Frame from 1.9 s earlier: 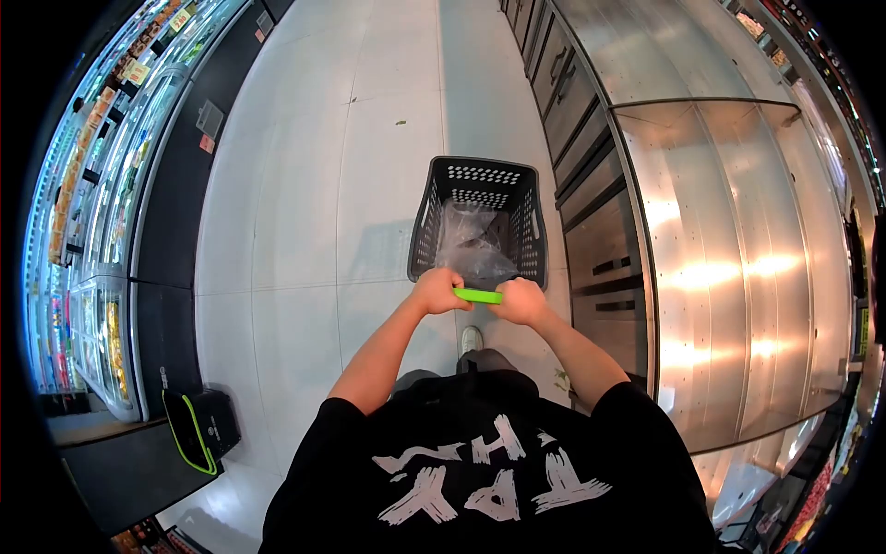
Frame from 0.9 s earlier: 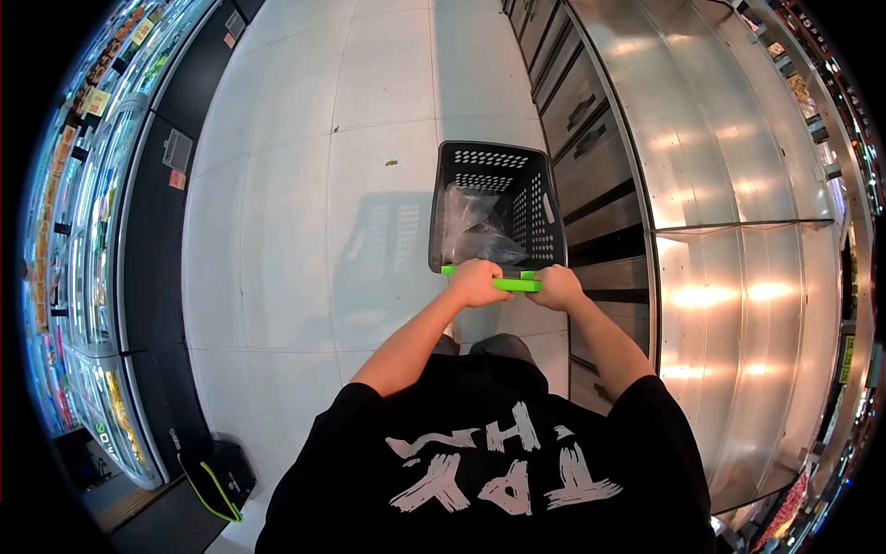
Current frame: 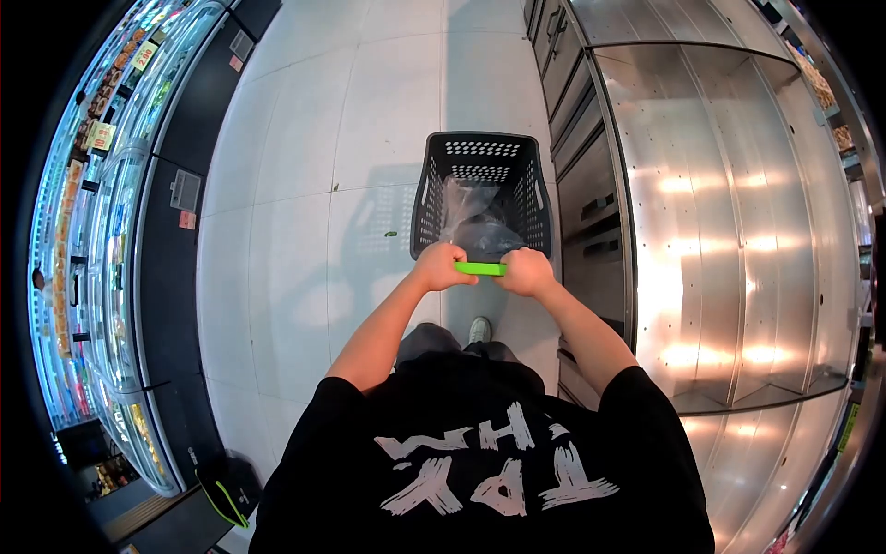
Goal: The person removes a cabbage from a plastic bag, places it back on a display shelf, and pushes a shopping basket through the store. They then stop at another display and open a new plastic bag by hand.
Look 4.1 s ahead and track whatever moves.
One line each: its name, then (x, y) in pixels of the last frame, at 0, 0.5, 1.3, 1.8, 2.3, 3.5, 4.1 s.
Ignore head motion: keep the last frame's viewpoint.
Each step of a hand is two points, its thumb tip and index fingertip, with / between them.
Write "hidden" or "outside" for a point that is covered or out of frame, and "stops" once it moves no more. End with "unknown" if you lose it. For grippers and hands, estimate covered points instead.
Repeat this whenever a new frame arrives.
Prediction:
black shopping basket with green handle: (482, 198) (478, 102) (472, 10) outside outside outside outside
left hand: (473, 283)/(457, 274) (485, 163)/(469, 159) (470, 44)/(457, 45) outside outside outside outside
right hand: (498, 277)/(508, 273) (503, 160)/(513, 162) (486, 45)/(495, 47) outside outside outside outside

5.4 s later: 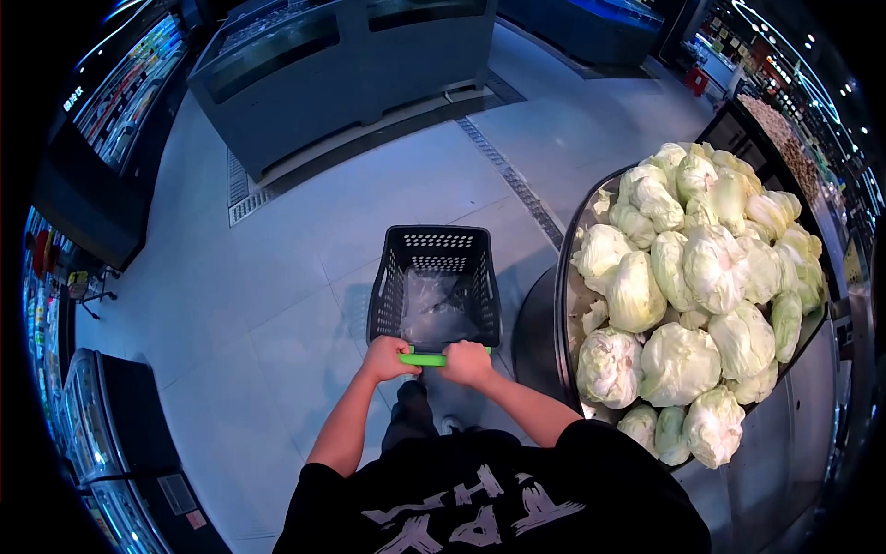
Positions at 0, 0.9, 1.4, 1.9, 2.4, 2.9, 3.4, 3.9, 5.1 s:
black shopping basket with green handle: (435, 289) (461, 184) (490, 146) (507, 119) (526, 103) (549, 95) (568, 89) (583, 86) (619, 88)
left hand: (418, 373)/(402, 362) (425, 221)/(417, 211) (447, 169)/(441, 161) (475, 129)/(469, 122) (495, 102)/(491, 97) (517, 87)/(514, 83) (534, 80)/(532, 77) (558, 75)/(556, 72) (600, 75)/(598, 73)
right hand: (442, 368)/(450, 362) (445, 226)/(456, 228) (469, 173)/(476, 178) (490, 135)/(498, 140) (506, 110)/(513, 116) (526, 95)/(532, 102) (544, 86)/(549, 93) (565, 83)/(569, 89) (603, 80)/(607, 88)

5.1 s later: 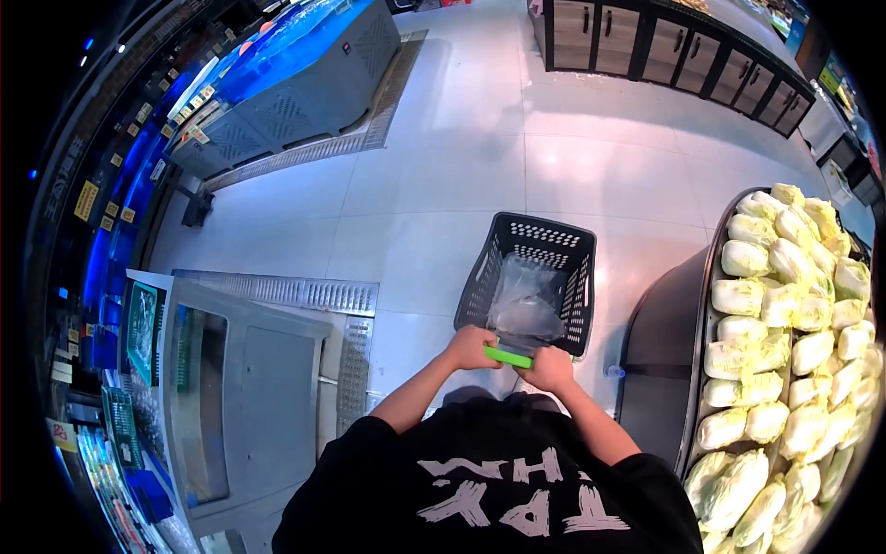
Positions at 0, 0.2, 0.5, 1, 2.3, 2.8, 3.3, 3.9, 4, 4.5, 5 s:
black shopping basket with green handle: (529, 284) (529, 277) (532, 282) (532, 282) (545, 273) (542, 258) stops
clear plastic bag: hidden hidden hidden (538, 275) (555, 272) (593, 266) (614, 287) (637, 295) (641, 300) (627, 304) (620, 281)
left hand: (500, 367)/(488, 353) (502, 353)/(494, 338) (516, 312)/(508, 322) (520, 306)/(514, 304) (537, 261)/(536, 261) (585, 261)/(584, 262) (614, 313)/(617, 312) (588, 252)/(590, 267) (597, 255)/(599, 265) (619, 258)/(623, 266) (640, 299)/(649, 298)
right hand: (516, 369)/(534, 367) (520, 352)/(538, 350) (530, 349)/(541, 344) (533, 330)/(548, 321) (531, 312)/(549, 306) (565, 283)/(570, 297) (629, 300)/(624, 299) (677, 320)/(669, 317) (680, 321)/(673, 319) (667, 334)/(687, 361) (631, 306)/(639, 309)

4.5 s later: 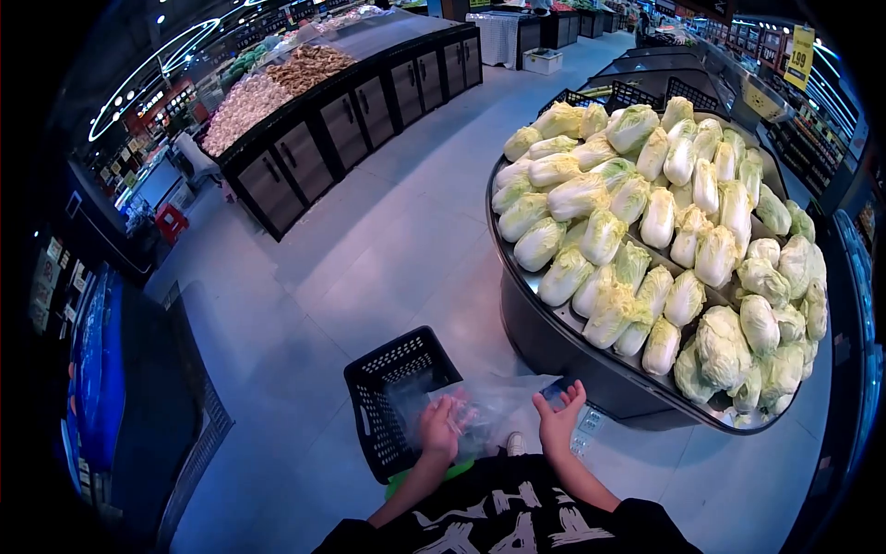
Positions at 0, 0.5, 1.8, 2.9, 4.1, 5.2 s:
clear plastic bag: (487, 407) (464, 406) (456, 408) (435, 424) (453, 422) (460, 414)
left hand: (444, 398)/(452, 399) (489, 411)/(495, 396) (424, 383)/(388, 389) (405, 389)/(402, 401) (427, 394)/(424, 402) (423, 381)/(436, 384)
right hand: (537, 395)/(574, 383) (490, 422)/(497, 414) (522, 420)/(522, 415) (485, 461)/(496, 474) (491, 454)/(504, 471) (486, 481)/(526, 470)

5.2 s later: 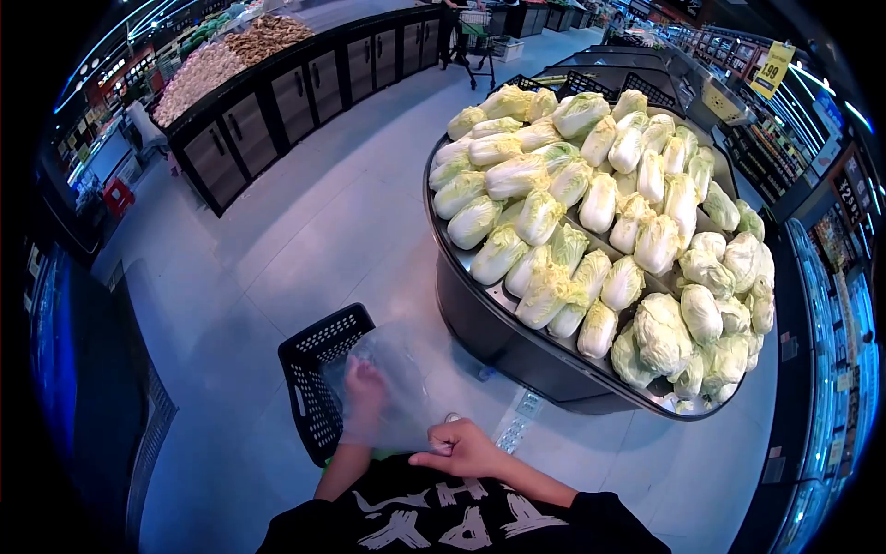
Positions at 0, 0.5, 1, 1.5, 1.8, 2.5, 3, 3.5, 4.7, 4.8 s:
left hand: (352, 359)/(365, 361) (345, 354)/(351, 345) (365, 348)/(374, 352) (370, 331)/(389, 319) (395, 337)/(396, 326) (352, 328)/(357, 321) (360, 330)/(367, 321) (358, 333)/(366, 328) (391, 367)/(404, 365) (403, 365)/(408, 359)
right hand: (413, 461)/(455, 450) (419, 443)/(452, 442) (416, 443)/(454, 446) (415, 462)/(438, 463) (422, 452)/(443, 454) (425, 454)/(445, 459) (424, 448)/(439, 454) (429, 444)/(443, 451) (435, 449)/(470, 453) (434, 447)/(467, 454)

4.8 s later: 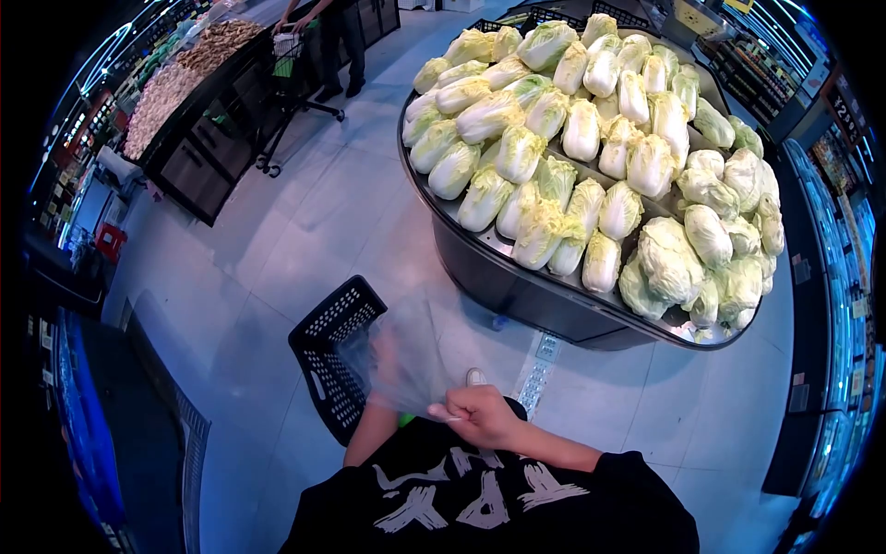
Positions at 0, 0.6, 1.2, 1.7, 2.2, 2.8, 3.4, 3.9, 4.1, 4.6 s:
clear plastic bag: (399, 357) (438, 340) (471, 341) (482, 341) (431, 347) (447, 339) (454, 355) (459, 357) (458, 364) (458, 378)
left hand: (402, 330)/(407, 322) (444, 352)/(442, 345) (442, 345)/(393, 314) (420, 333)/(419, 334) (456, 339)/(452, 336) (495, 386)/(496, 379) (485, 373)/(479, 366) (483, 386)/(477, 382) (484, 400)/(480, 395) (471, 420)/(468, 415)
right hand: (432, 412)/(470, 415) (465, 355)/(492, 376) (497, 338)/(505, 366) (539, 325)/(557, 343) (478, 347)/(475, 343) (436, 307)/(424, 309) (441, 331)/(431, 332) (441, 328)/(438, 338) (443, 323)/(427, 338) (464, 326)/(434, 331)

